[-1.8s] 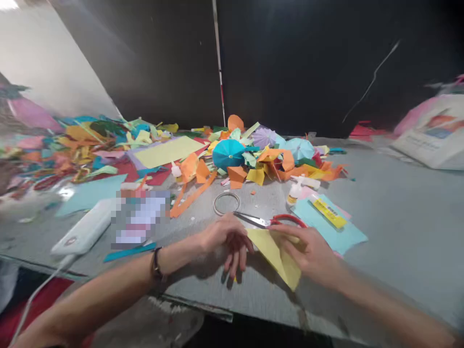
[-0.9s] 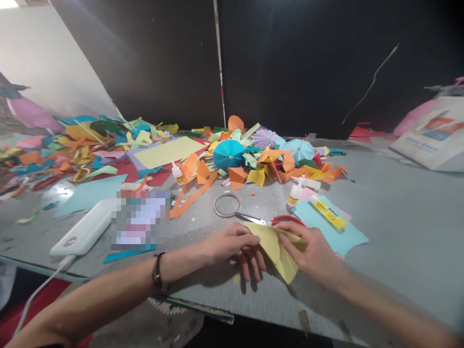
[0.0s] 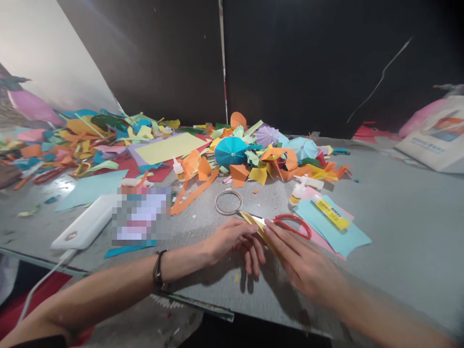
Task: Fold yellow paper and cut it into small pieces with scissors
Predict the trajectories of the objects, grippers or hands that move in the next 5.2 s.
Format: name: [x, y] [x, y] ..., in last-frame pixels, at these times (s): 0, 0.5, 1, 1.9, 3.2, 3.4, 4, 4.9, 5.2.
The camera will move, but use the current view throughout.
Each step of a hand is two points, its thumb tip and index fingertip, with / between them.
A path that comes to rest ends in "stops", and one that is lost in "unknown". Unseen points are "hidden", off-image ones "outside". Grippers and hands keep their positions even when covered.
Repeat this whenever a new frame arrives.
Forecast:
folded yellow paper: [267, 240] [277, 258] [282, 281] [280, 286] [259, 293] [256, 292] [257, 293] [251, 292] [248, 295]
left hand: [261, 227]/[262, 255] [262, 229]/[258, 257] [269, 244]/[264, 264] [272, 253]/[264, 268] [271, 257]/[254, 269] [270, 259]/[253, 271] [274, 266]/[252, 273] [271, 265]/[254, 280] [268, 269]/[250, 282]
right hand: [289, 252]/[263, 228] [279, 256]/[261, 237] [263, 268]/[272, 272] [263, 258]/[268, 279] [273, 239]/[276, 248] [272, 240]/[278, 251] [271, 241]/[277, 252] [277, 238]/[281, 253] [278, 238]/[281, 250]

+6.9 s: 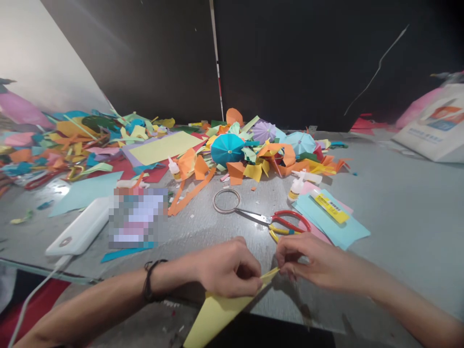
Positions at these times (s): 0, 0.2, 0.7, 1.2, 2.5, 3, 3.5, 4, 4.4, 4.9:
folded yellow paper: [224, 307] [226, 303] [238, 294] [239, 294] [229, 302] [227, 306] [228, 302] [245, 306] stops
left hand: [254, 287]/[242, 293] [261, 281]/[242, 288] [263, 270]/[242, 280] [264, 271]/[241, 279] [274, 272]/[253, 285] [274, 281]/[247, 288] [276, 280]/[254, 287] [272, 288]/[257, 294] [271, 283]/[257, 292] [271, 284]/[254, 294]
right hand: [284, 268]/[287, 275] [284, 251]/[290, 256] [274, 247]/[271, 257] [278, 240]/[274, 247] [279, 244]/[293, 271] [281, 258]/[292, 279] [276, 255]/[297, 284] [279, 252]/[300, 276] [283, 246]/[302, 271] [281, 245]/[305, 274]

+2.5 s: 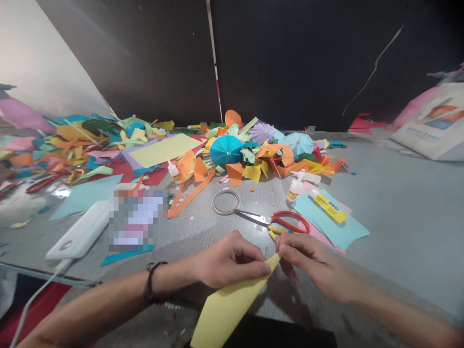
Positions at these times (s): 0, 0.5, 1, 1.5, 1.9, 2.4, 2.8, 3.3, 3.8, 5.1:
folded yellow paper: [228, 304] [226, 308] [227, 303] [244, 307] [246, 305] [246, 305] [247, 305] [247, 306] [250, 305] [260, 303]
left hand: [273, 273]/[253, 286] [272, 282]/[246, 289] [275, 280]/[253, 288] [271, 289]/[256, 295] [270, 283]/[256, 293] [270, 284]/[253, 295] [270, 288]/[248, 296] [272, 286]/[251, 294] [274, 282]/[252, 291] [273, 282]/[246, 294]
right hand: [277, 244]/[292, 271] [279, 258]/[291, 280] [274, 256]/[296, 285] [277, 253]/[299, 276] [282, 247]/[301, 271] [280, 245]/[304, 274] [281, 261]/[301, 275] [283, 251]/[304, 274] [276, 257]/[301, 285] [271, 267]/[294, 289]

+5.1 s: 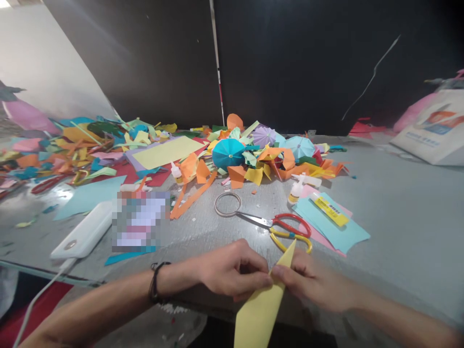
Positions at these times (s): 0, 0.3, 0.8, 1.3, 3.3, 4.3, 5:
folded yellow paper: [262, 304] [261, 304] [264, 298] [268, 296] [270, 282] [269, 263] [268, 298]
left hand: [275, 284]/[248, 295] [276, 280]/[250, 292] [278, 273]/[254, 290] [276, 269]/[256, 288] [274, 256]/[254, 279] [268, 243]/[254, 263] [279, 275]/[255, 289]
right hand: [273, 268]/[296, 291] [273, 264]/[296, 288] [272, 273]/[285, 299] [271, 278]/[272, 312] unknown

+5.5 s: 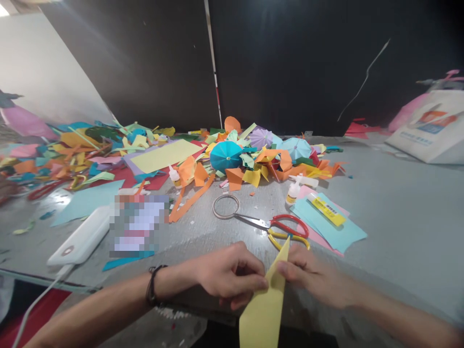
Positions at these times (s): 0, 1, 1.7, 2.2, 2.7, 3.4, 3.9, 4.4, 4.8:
left hand: [271, 287]/[251, 296] [270, 297]/[249, 307] [268, 296]/[248, 305] [268, 299]/[247, 306] [273, 297]/[250, 302] [275, 289]/[260, 295] [275, 285]/[258, 293] [276, 290]/[254, 292] [276, 288]/[254, 292]
right hand: [276, 260]/[300, 282] [283, 246]/[307, 272] [277, 250]/[305, 274] [273, 265]/[304, 282] [274, 263]/[302, 286] [266, 274]/[294, 290] [268, 268]/[294, 290] [276, 250]/[298, 279] [278, 243]/[305, 274]

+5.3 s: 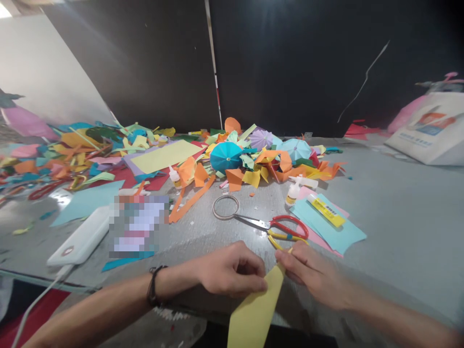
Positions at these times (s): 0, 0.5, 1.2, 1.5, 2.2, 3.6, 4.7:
folded yellow paper: [255, 310] [256, 311] [257, 310] [258, 307] [263, 299] [261, 245] [277, 219]
left hand: [274, 290]/[253, 294] [273, 292]/[250, 293] [273, 289]/[254, 296] [277, 283]/[254, 293] [274, 271]/[258, 285] [254, 225]/[248, 239] [246, 219]/[254, 234]
right hand: [273, 246]/[300, 276] [270, 257]/[296, 282] [264, 276]/[287, 296] [264, 280]/[266, 309] [263, 296]/[253, 316] [269, 258]/[297, 287] [293, 216]/[299, 229]

